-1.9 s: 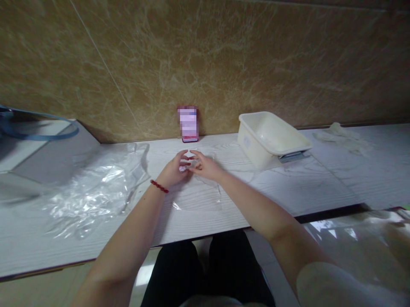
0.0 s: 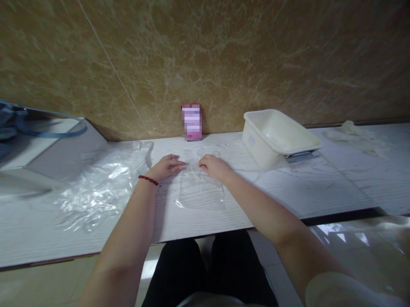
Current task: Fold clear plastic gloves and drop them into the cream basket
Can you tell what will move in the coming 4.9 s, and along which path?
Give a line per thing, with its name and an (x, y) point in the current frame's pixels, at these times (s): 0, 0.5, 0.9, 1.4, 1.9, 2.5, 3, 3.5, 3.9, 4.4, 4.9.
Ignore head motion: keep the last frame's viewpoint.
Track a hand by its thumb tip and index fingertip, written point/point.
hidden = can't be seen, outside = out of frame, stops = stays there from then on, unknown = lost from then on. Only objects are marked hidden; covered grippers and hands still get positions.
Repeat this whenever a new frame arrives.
clear plastic glove: (200, 181) (200, 181) (200, 181) (200, 180) (201, 179) (203, 180) (201, 178) (199, 190) (200, 185) (201, 173) (201, 173)
right hand: (202, 166)/(198, 168) (203, 165)/(199, 167) (208, 165)/(202, 168) (207, 165)/(200, 163) (218, 156)/(208, 152) (227, 215)/(220, 205) (220, 208)/(215, 201) (221, 228)/(215, 221) (222, 214)/(218, 213) (216, 162)/(216, 162) (211, 164)/(214, 162)

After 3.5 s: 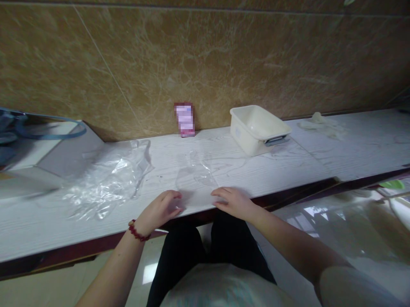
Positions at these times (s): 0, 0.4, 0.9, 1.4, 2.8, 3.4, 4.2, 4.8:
clear plastic glove: (196, 177) (196, 173) (196, 164) (196, 165) (195, 164) (196, 163) (194, 162) (198, 159)
left hand: (181, 208)/(182, 198) (178, 194)/(180, 192) (181, 154)/(182, 155) (180, 159)/(178, 152) (181, 165)/(178, 159) (179, 167)/(178, 164) (179, 168)/(181, 168) (196, 163)/(199, 154)
right hand: (216, 202)/(211, 197) (216, 191)/(213, 190) (209, 153)/(209, 153) (204, 155)/(207, 153) (211, 159)/(211, 154) (210, 158)/(211, 154) (192, 165)/(195, 156) (193, 166)/(196, 155)

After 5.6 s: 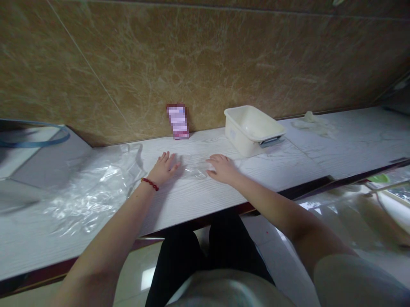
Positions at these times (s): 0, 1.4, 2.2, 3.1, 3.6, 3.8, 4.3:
clear plastic glove: (193, 167) (186, 166) (184, 174) (177, 163) (183, 169) stops
left hand: (179, 165)/(175, 155) (177, 161)/(184, 159) (181, 164)/(188, 162) (170, 150)/(179, 146) (173, 159)/(179, 154) (172, 165)/(178, 154) (169, 162)/(170, 157)
right hand: (206, 171)/(207, 161) (193, 150)/(191, 161) (189, 155)/(190, 156) (194, 151)/(187, 159) (194, 162)/(188, 160) (195, 159)/(188, 154) (201, 164)/(199, 162)

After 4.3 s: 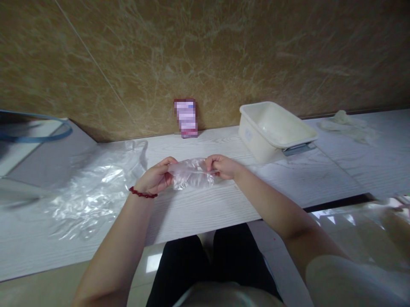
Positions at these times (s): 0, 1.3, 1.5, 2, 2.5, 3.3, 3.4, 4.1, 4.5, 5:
clear plastic glove: (192, 174) (195, 164) (192, 159) (193, 161) (197, 163) (199, 160) (198, 159) (198, 160) (210, 155) (284, 118)
left hand: (174, 167)/(176, 161) (190, 171)/(186, 152) (188, 169)/(182, 149) (191, 171)/(183, 150) (181, 154)/(185, 161) (182, 156)/(185, 161) (179, 156)/(183, 162) (179, 155)/(183, 161) (175, 152)/(183, 156) (180, 153)/(186, 157)
right hand: (211, 170)/(209, 168) (203, 152)/(205, 155) (198, 160)/(202, 157) (204, 151)/(203, 156) (206, 149)/(206, 155) (213, 144)/(213, 154) (212, 145)/(210, 152) (207, 150)/(209, 157) (222, 139)/(221, 143) (291, 103)/(294, 107)

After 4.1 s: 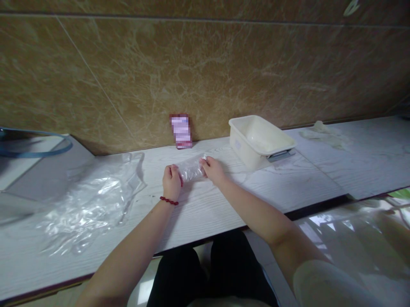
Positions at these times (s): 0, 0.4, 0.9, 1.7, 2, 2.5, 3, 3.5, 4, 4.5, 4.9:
clear plastic glove: (192, 169) (203, 164) (266, 130) (261, 143) (257, 141) (261, 145) hidden hidden hidden hidden hidden
clear plastic glove: hidden hidden hidden hidden hidden hidden hidden hidden (91, 198) (93, 206) (156, 186)
left hand: (174, 165)/(178, 170) (170, 162)/(178, 166) (175, 163)/(181, 167) (176, 163)/(181, 166) (176, 163)/(182, 167) (177, 163)/(182, 167) (177, 163)/(183, 167) (183, 169)/(185, 171) (121, 199)/(117, 192) (98, 176)/(92, 183) (150, 172)/(157, 179)
right hand: (200, 160)/(202, 166) (212, 150)/(212, 153) (270, 117)/(273, 120) (266, 148)/(273, 146) (263, 145)/(265, 141) (268, 154)/(272, 154) (276, 148)/(280, 147) (244, 142)/(243, 144) (196, 176)/(197, 178) (195, 174)/(196, 176) (165, 174)/(170, 160)

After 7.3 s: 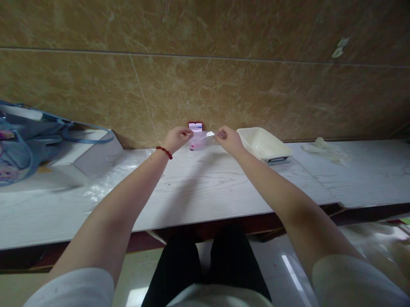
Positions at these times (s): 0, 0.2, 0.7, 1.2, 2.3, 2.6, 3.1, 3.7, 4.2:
clear plastic glove: (202, 149) (203, 160) (206, 177) (211, 174) (215, 175) stops
left hand: (192, 135)/(192, 135) (193, 151)/(194, 151) (191, 185)/(195, 181) (204, 173)/(205, 170) (213, 173)/(213, 174) (213, 172)/(213, 169) (215, 177)/(216, 171) stops
right hand: (215, 137)/(218, 136) (215, 156)/(218, 155) (215, 193)/(215, 185) (219, 172)/(221, 163) (227, 172)/(223, 167) (226, 173)/(221, 168) (224, 175)/(221, 168) (220, 176)/(220, 166) (229, 172)/(223, 165)

